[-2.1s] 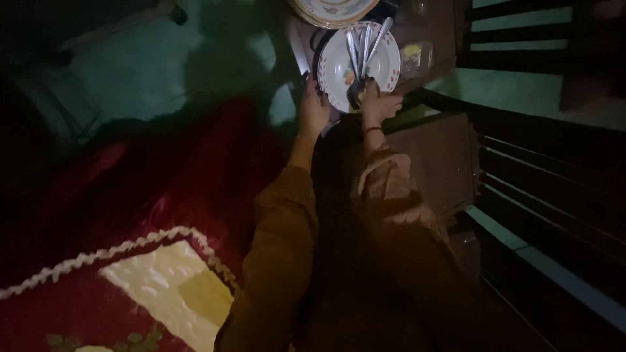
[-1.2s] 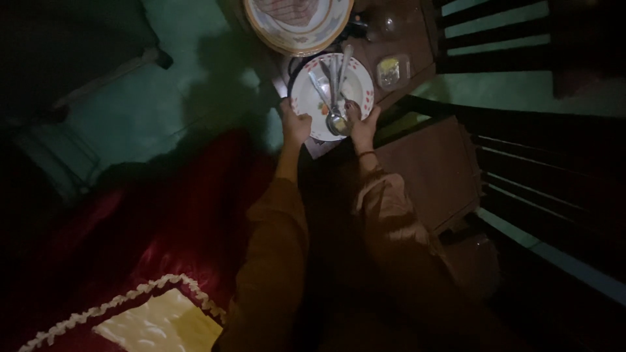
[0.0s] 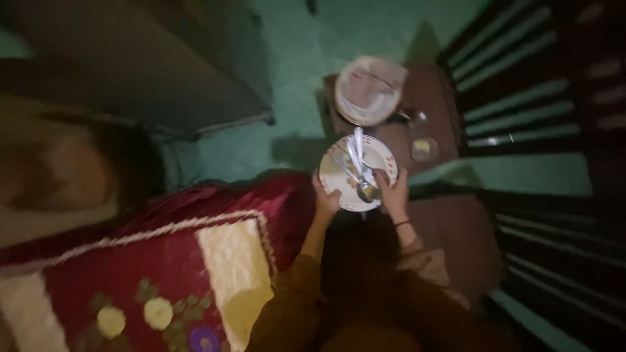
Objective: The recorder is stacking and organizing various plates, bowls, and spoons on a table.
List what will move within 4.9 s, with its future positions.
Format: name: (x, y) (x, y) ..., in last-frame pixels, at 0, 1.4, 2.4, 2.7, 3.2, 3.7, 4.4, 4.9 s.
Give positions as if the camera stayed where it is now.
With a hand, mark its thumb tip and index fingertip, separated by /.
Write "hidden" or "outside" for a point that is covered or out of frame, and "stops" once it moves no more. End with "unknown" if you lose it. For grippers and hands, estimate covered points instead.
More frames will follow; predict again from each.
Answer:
white bowl with orange flowers and red-dashed rim: (358, 173) outside outside outside outside outside (110, 345) (105, 270)
bunch of metal spoons and forks: (359, 170) (226, 286) (231, 291) (224, 262) (240, 270) stops
left hand: (336, 188)/(323, 169) (245, 324)/(218, 343) outside outside outside outside (152, 333)/(138, 342) outside
right hand: (377, 174)/(396, 165) (213, 309)/(192, 285) (242, 317)/(233, 309) (228, 290)/(223, 280) (202, 342)/(190, 328) (146, 320)/(121, 303) (156, 282)/(148, 269) (135, 234)/(134, 219)

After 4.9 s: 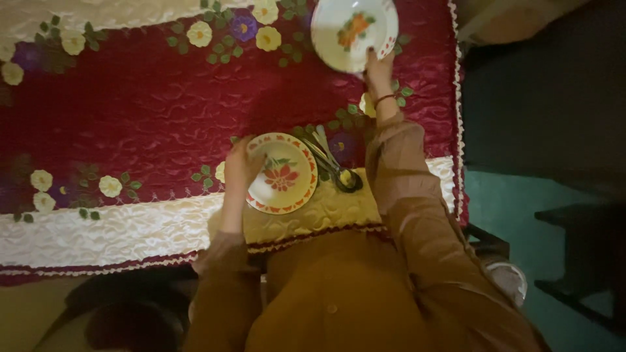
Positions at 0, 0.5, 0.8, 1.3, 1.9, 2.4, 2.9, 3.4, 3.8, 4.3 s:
white bowl with orange flowers and red-dashed rim: (354, 29) (342, 16) (339, 25) (341, 51) (341, 51) (341, 51) (341, 51) (341, 51) (341, 51) hidden
red-rimmed bowl with large red flower: (279, 173) (270, 157) (270, 164) (273, 178) (273, 171) (258, 154) (317, 74) (342, 21) (341, 23) (335, 36)
red-rimmed bowl with large red flower: hidden hidden hidden hidden (250, 303) (250, 303) (267, 239) (252, 212) (256, 193) (262, 165)
left hand: (263, 155)/(252, 136) (250, 145)/(239, 128) (250, 146)/(237, 130) (253, 153)/(236, 139) (248, 148)/(233, 136) (245, 157)/(235, 146) (246, 160)/(235, 153) (244, 167)/(228, 155) (245, 164)/(231, 150) (247, 155)/(228, 146)
right hand: (373, 45)/(383, 38) (326, 57)/(338, 35) (338, 63)/(328, 46) (272, 129)/(276, 119) (282, 129)/(280, 116) (283, 117)/(284, 115) (353, 72)/(369, 58) (365, 36)/(386, 24) (364, 39)/(384, 28) (353, 55)/(375, 40)

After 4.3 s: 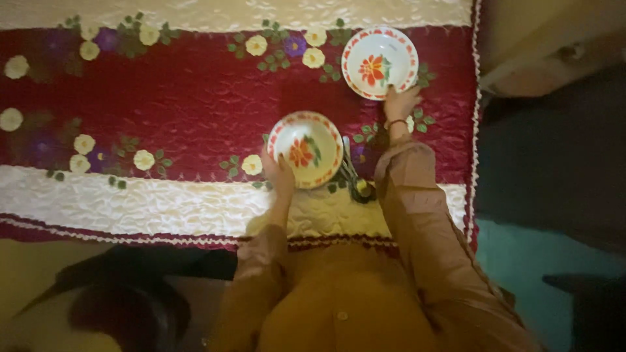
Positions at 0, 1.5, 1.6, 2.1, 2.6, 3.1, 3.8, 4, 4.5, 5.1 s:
red-rimmed bowl with large red flower: (379, 64) (406, 69) hidden hidden hidden hidden hidden hidden hidden hidden
red-rimmed bowl with large red flower: (305, 150) (357, 81) (377, 75) (388, 74) (386, 73) (374, 75) (374, 75) (374, 75) hidden hidden
red-rimmed bowl with large red flower: hidden (301, 177) (305, 173) (307, 163) (307, 152) (296, 156) (260, 200) (263, 208) (364, 100) (356, 83)
red-rimmed bowl with large red flower: hidden hidden hidden hidden hidden hidden hidden (278, 149) (304, 139) (301, 137)
left hand: (281, 153)/(266, 141) (289, 138)/(279, 124) (280, 136)/(275, 123) (285, 143)/(271, 124) (284, 147)/(270, 128) (283, 150)/(268, 132) (279, 141)/(266, 130) (265, 138)/(264, 130) (288, 147)/(268, 130) (282, 149)/(260, 133)
right hand: (392, 83)/(413, 74) (386, 88)/(397, 82) (402, 86)/(412, 85) (415, 88)/(422, 90) (411, 86)/(423, 89) (362, 106)/(363, 105) (334, 124)/(338, 115) (342, 117)/(343, 105) (396, 96)/(404, 80) (400, 83)/(406, 76)

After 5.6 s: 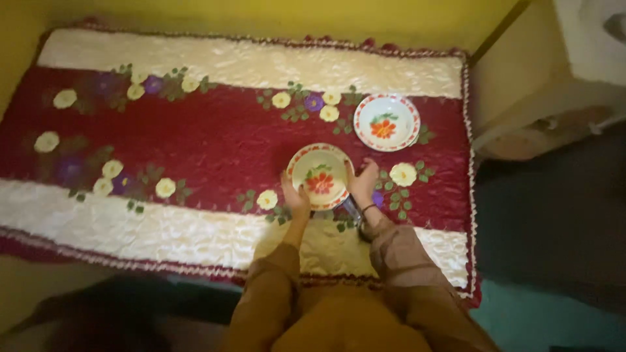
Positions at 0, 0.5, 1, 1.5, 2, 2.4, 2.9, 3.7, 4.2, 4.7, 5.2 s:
red-rimmed bowl with large red flower: (320, 177) (317, 187) (347, 148) (387, 134) (384, 128) (382, 127) (382, 127) (382, 127) hidden hidden hidden
blue-patterned bowl with orange flowers: hidden hidden (317, 180) (315, 182) (317, 180) (316, 179) (318, 177) (362, 132) (384, 122) (383, 123) (378, 127)
left hand: (301, 184)/(284, 169) (300, 185)/(282, 171) (292, 185)/(279, 171) (296, 190)/(283, 170) (296, 190)/(279, 170) (294, 190)/(277, 171) (295, 186)/(282, 171) (298, 190)/(288, 174) (299, 188)/(286, 173) (296, 192)/(282, 177) (300, 194)/(285, 182)
right hand: (354, 161)/(368, 158) (347, 172)/(352, 162) (374, 146)/(382, 136) (400, 146)/(413, 143) (398, 144)/(410, 141) (377, 147)/(394, 147) (343, 173)/(351, 163) (384, 146)/(395, 140) (403, 141)/(414, 141) (393, 144)/(415, 148) (341, 187)/(347, 176)

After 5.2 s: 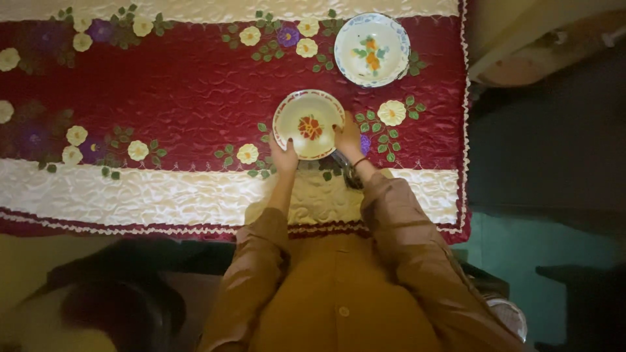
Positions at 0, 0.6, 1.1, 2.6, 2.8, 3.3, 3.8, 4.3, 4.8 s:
white bowl with small red flower: (309, 124) (355, 51) (363, 40) (373, 35) stops
bunch of metal spoons and forks: (349, 172) (349, 172) (349, 172) (360, 147) (359, 100) (367, 42) (353, 41) (343, 26) (360, 7)
left hand: (291, 137)/(273, 126) (327, 62)/(316, 38) (336, 43)/(326, 15) (350, 158)/(350, 151) (346, 119)/(344, 117) (352, 68)/(355, 69) (348, 66)/(344, 65) (336, 56)/(333, 50) (353, 39)/(349, 37)
right hand: (335, 125)/(340, 113) (386, 52)/(399, 40) (389, 32)/(404, 19) (356, 151)/(355, 141) (367, 100)/(372, 71) (358, 57)/(347, 59) (360, 57)/(354, 53) (366, 40)/(359, 41) (367, 29)/(376, 34)

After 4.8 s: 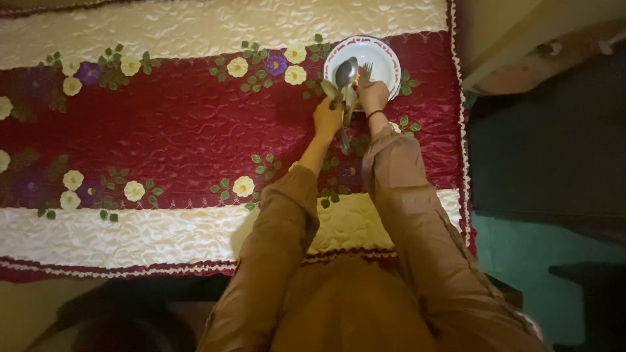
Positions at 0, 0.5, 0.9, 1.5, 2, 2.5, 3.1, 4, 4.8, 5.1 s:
bunch of metal spoons and forks: (345, 88) (351, 79) (349, 80) (351, 86) (350, 81) (362, 84) (362, 81) (365, 81) (375, 78) (365, 65)
left hand: (342, 100)/(338, 97) (348, 89)/(345, 91) (337, 87)/(339, 85) (338, 89)/(339, 91) (336, 88)/(335, 84) (326, 90)/(322, 84) (343, 90)/(338, 81) (357, 86)/(355, 83) (361, 91)/(362, 84) (389, 108)/(392, 100)
right hand: (356, 84)/(365, 88) (363, 73)/(360, 80) (369, 76)/(374, 75) (363, 81)/(363, 82) (358, 78)/(355, 82) (368, 81)/(370, 81) (354, 88)/(358, 87) (368, 87)/(372, 81) (369, 88)/(376, 87) (387, 115)/(389, 106)

